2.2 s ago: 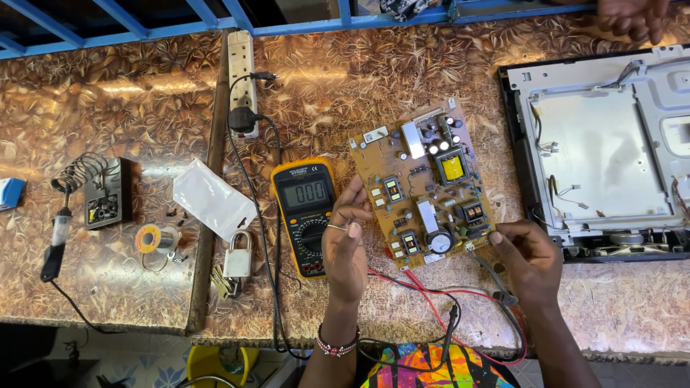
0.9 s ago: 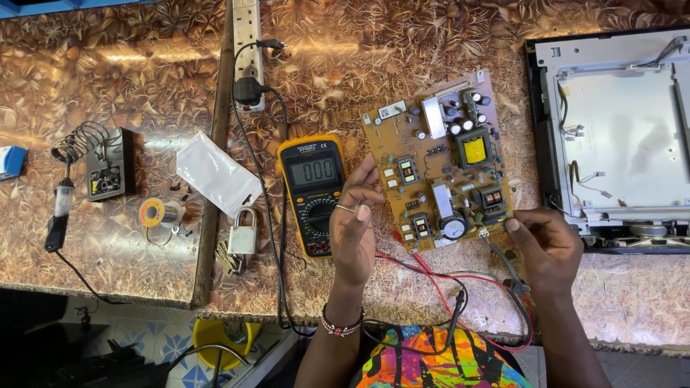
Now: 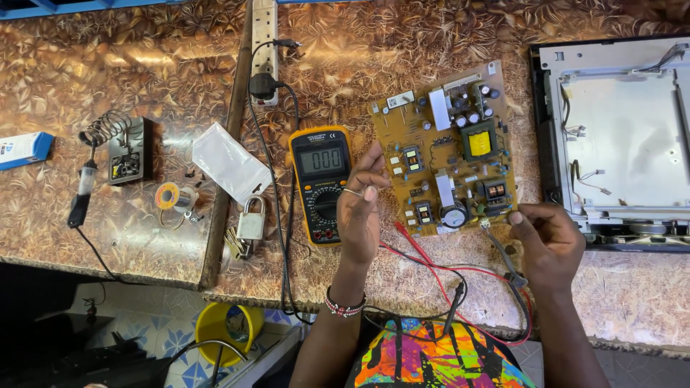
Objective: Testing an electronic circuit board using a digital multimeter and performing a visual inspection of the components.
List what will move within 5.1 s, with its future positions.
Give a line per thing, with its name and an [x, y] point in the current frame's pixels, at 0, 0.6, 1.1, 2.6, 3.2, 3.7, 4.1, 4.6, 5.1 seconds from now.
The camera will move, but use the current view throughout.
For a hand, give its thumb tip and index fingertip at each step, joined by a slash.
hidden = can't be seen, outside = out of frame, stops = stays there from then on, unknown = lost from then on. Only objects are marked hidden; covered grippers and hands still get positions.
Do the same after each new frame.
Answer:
brown power supply circuit board: [446, 151] [438, 116] [446, 113] [443, 127] [441, 128] [443, 125] [439, 121] [440, 118] [432, 129]
left hand: [372, 193]/[389, 188] [381, 116]/[392, 113] [381, 120]/[389, 111] [388, 120]/[375, 97] [393, 117]/[375, 94] [387, 117]/[372, 95] [399, 116]/[365, 88] [392, 115]/[364, 88] [389, 119]/[360, 89]
right hand: [514, 216]/[521, 212] [494, 175]/[496, 176] [495, 180]/[504, 179] [484, 189]/[489, 190] [485, 191]/[490, 191] [483, 192]/[489, 189] [485, 192]/[490, 190] [488, 193]/[494, 192] [485, 206]/[490, 201]

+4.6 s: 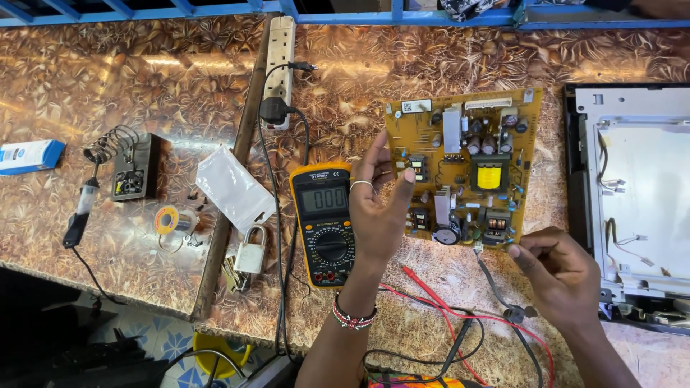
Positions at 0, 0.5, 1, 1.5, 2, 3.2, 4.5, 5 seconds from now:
brown power supply circuit board: [464, 170] [454, 184] [458, 183] [458, 183] [467, 171] stops
right hand: [512, 253]/[519, 251] [508, 270]/[515, 265] [511, 270]/[518, 265] [513, 266]/[520, 263] [529, 254]/[533, 246] [525, 250]/[530, 245] stops

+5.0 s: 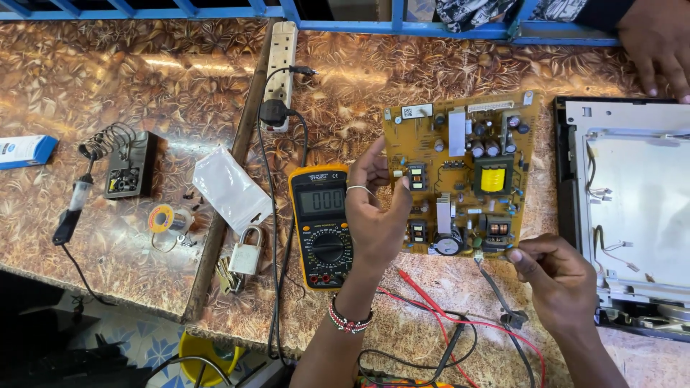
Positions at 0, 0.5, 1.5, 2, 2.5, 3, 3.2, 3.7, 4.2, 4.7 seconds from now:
brown power supply circuit board: [459, 177] [443, 177] [450, 177] [450, 174] [446, 173] [447, 172] [448, 172] [452, 170] [449, 172] [440, 173]
left hand: [403, 179]/[380, 140] [396, 184]/[377, 145] [382, 178]/[374, 149] [380, 175]/[372, 147] [382, 176]/[371, 146] [384, 176]/[371, 144] [384, 176]/[372, 144] [420, 184]/[382, 139] [458, 200]/[381, 137] [454, 201]/[383, 137]
right hand: [514, 255]/[517, 252] [505, 256]/[506, 253] [508, 254]/[511, 251] [509, 252]/[513, 252] [507, 252]/[512, 252] [506, 253]/[512, 251] [507, 253]/[512, 251] [508, 255]/[514, 255] [502, 258]/[506, 255] [506, 252]/[497, 254]

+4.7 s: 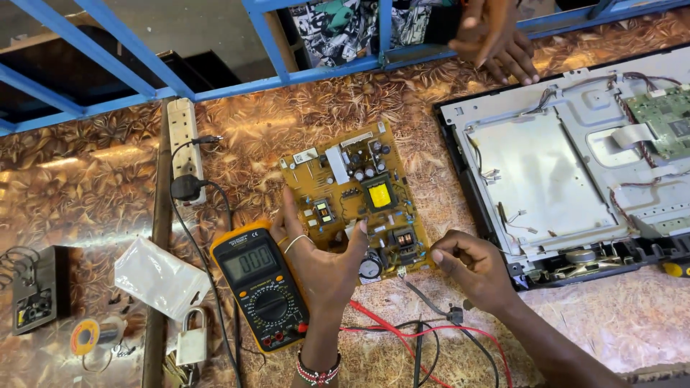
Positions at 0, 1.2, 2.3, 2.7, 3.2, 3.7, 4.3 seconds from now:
brown power supply circuit board: [353, 202] [370, 202] [354, 249] [381, 228] [339, 192] [346, 193] [348, 193]
left hand: [368, 224]/[287, 187] [365, 230]/[299, 183] [324, 277]/[378, 198] [351, 238]/[357, 185] [342, 209]/[271, 190] [346, 209]/[277, 191] [345, 209]/[279, 191]
right hand: [436, 252]/[430, 256] [454, 234]/[439, 261] [441, 245]/[435, 262] [442, 243]/[434, 258] [440, 242]/[435, 252] [433, 252]/[433, 250] [430, 253]/[432, 252]

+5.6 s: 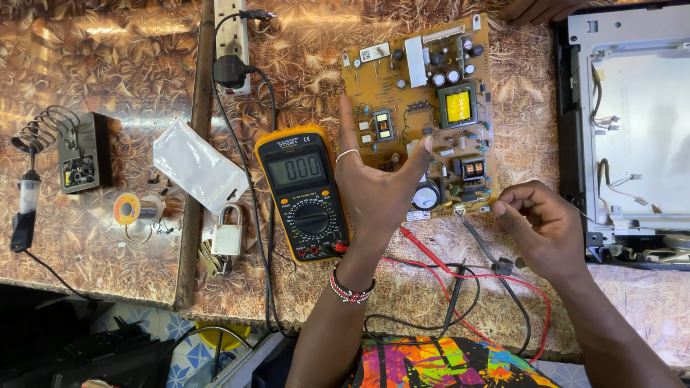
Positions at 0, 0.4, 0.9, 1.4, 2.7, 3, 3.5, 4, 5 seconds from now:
brown power supply circuit board: [423, 121] [423, 121] [423, 122] [425, 120] [430, 121] [436, 122] [424, 137] [422, 144] [422, 147]
left hand: [424, 138]/[339, 98] [425, 139]/[341, 97] [426, 139]/[341, 99] [427, 140]/[341, 96] [434, 144]/[346, 94] [438, 145]/[352, 91] [428, 143]/[353, 100] [430, 141]/[358, 107] [366, 126]/[359, 105]
right hand: [496, 209]/[498, 208] [495, 208]/[498, 208] [495, 208]/[497, 208] [494, 208]/[497, 208] [493, 207]/[496, 210] [487, 206]/[490, 210] [476, 212]/[481, 215] [473, 223]/[483, 218] [482, 214]/[485, 216]

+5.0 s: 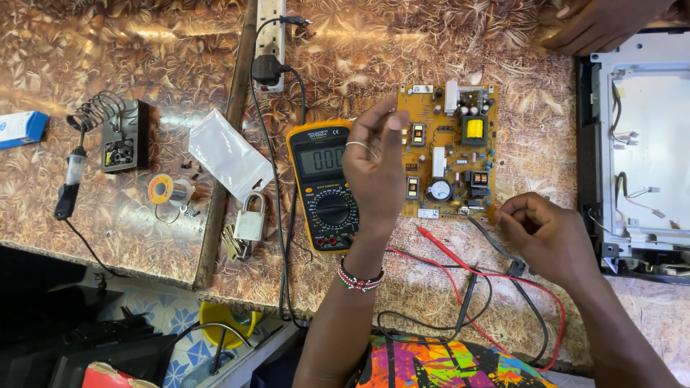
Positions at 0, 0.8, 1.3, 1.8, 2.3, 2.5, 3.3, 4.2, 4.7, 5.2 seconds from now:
left hand: [396, 123]/[389, 104] [349, 127]/[370, 130] [334, 129]/[375, 123] [319, 135]/[385, 136] [326, 138]/[399, 139] [327, 138]/[398, 141] [341, 142]/[404, 147] [353, 138]/[409, 148] [349, 141]/[404, 150] [339, 142]/[400, 143]
right hand: [498, 220]/[502, 222] [506, 210]/[501, 205] [505, 211]/[499, 206] [503, 212]/[498, 208] [500, 214]/[496, 210] [499, 215]/[494, 212] [503, 214]/[494, 219] [502, 216]/[494, 221] [503, 216]/[492, 221] [510, 221]/[498, 215]

